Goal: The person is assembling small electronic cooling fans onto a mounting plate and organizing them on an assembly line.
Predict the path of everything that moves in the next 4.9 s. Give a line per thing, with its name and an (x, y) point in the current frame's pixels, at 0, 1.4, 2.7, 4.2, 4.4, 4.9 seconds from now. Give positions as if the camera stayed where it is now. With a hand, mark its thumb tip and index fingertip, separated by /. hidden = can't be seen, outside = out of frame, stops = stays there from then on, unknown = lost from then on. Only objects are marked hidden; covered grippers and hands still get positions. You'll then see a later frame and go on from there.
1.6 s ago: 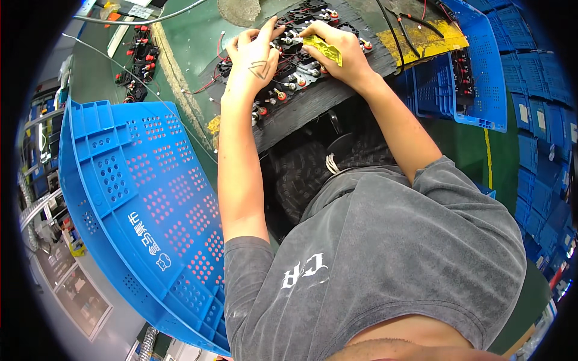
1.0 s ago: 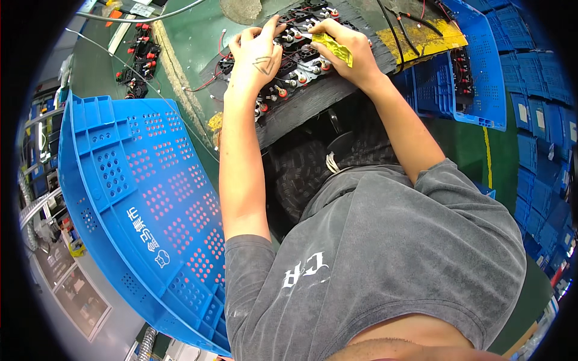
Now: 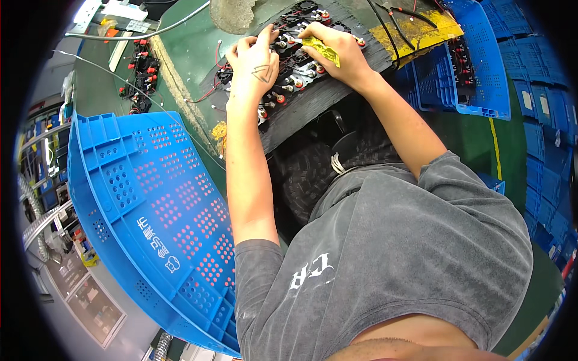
yellow glue tube: (322, 50) hidden (343, 39) (344, 29) (345, 30) (349, 32)
left hand: (271, 54)/(271, 27) (287, 43)/(288, 15) (288, 42)/(288, 17) (299, 27)/(306, 2) stops

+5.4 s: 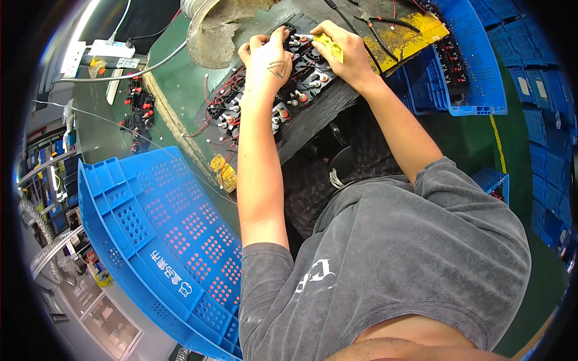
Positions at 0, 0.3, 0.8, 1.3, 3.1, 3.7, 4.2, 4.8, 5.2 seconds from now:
black foam board with rows of fans: (285, 86) (285, 86) (285, 86) (285, 86) (285, 86) (291, 104) (282, 111) (288, 119) (290, 122)

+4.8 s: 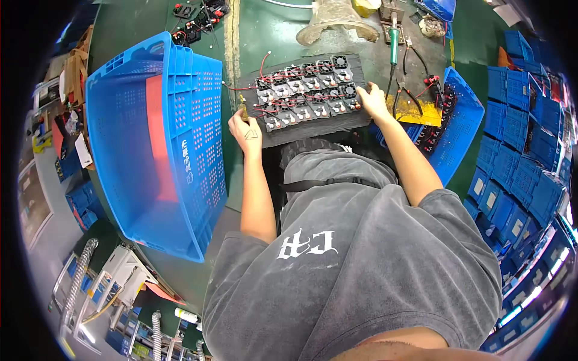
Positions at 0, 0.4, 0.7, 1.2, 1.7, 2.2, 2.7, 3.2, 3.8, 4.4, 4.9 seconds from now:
right hand: (356, 88)/(370, 82) (354, 86)/(365, 83) (362, 85)/(367, 81) (361, 80)/(366, 78) (363, 81)/(366, 80) (361, 82)/(367, 84) (359, 82)/(367, 82) (359, 80)/(365, 81) (356, 79)/(364, 80) (356, 77)/(363, 80) (353, 81)/(359, 77)

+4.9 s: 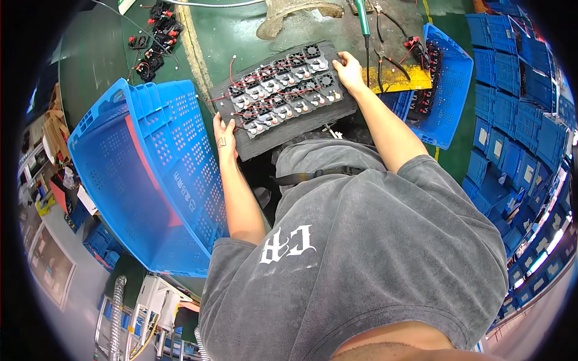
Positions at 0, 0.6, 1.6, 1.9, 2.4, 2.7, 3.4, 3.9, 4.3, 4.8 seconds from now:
black foam board with rows of fans: (284, 96) (286, 97) (288, 100) (306, 100) (360, 101) (417, 110) (453, 101) (427, 86) (411, 81) (403, 81)
left hand: (233, 119)/(222, 110) (234, 120)/(222, 111) (227, 122)/(212, 110) (232, 123)/(216, 106) (276, 100)/(261, 74) (365, 77)/(358, 54) (451, 55)/(453, 49) (431, 50)/(435, 50) (418, 49)/(424, 50) (407, 46)/(413, 45)
right hand: (332, 61)/(337, 55) (332, 63)/(334, 51) (350, 69)/(349, 52) (373, 75)/(374, 57) (425, 97)/(426, 80) (461, 128)/(463, 116) (466, 142)/(468, 141) (436, 125)/(438, 128) (416, 118)/(419, 122) (408, 117)/(411, 121)

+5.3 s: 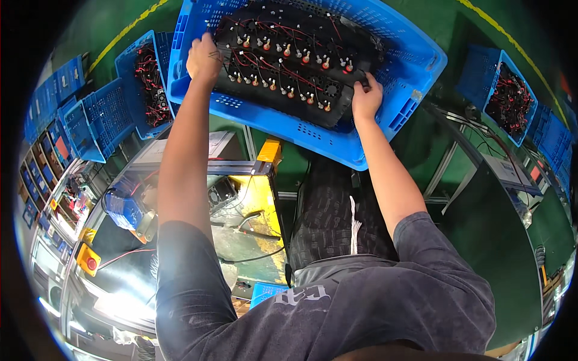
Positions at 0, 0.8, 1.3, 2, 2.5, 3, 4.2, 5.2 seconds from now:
black foam board with rows of fans: (287, 69) (291, 72) (290, 69) (279, 92) stops
left hand: (219, 49)/(214, 41) (288, 56)/(289, 32) (279, 66)/(279, 37) (280, 263)/(262, 247) (315, 280)/(303, 272) (299, 269)/(296, 263) (365, 250)/(366, 248) (354, 245)/(355, 242)
right hand: (353, 80)/(362, 71) (301, 68)/(308, 41) (296, 82)/(303, 53) (411, 129)/(408, 125) (409, 120)/(408, 118) (375, 150)/(375, 145) (326, 97)/(326, 87) (305, 121)/(306, 108)

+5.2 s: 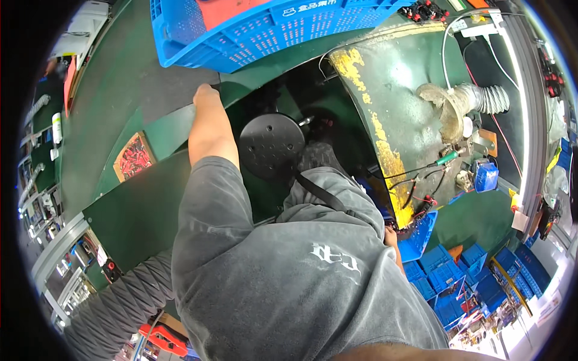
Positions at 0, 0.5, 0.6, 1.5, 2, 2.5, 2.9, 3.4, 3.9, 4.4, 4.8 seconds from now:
empty black foam sheet: (178, 91) (167, 98) (178, 93) (184, 115) (327, 172) (380, 122) (377, 100) (380, 110) stops
left hand: (215, 94)/(214, 95) (204, 99)/(205, 102) (203, 102)/(205, 103) (200, 132)/(192, 129) (337, 204)/(335, 176) (368, 160)/(367, 154) (375, 147)/(372, 151) (395, 79)/(393, 79) (427, 26)/(431, 3) (424, 20)/(430, 10) (423, 11)/(427, 6)
right hand: (382, 226)/(380, 225) (381, 229)/(379, 228) (381, 229)/(379, 227) (379, 213)/(377, 211) (360, 221)/(357, 220) (348, 235)/(345, 235) (353, 227)/(350, 225) (363, 215)/(359, 213) (342, 238)/(337, 234) (329, 241)/(325, 237) (335, 235)/(331, 231)

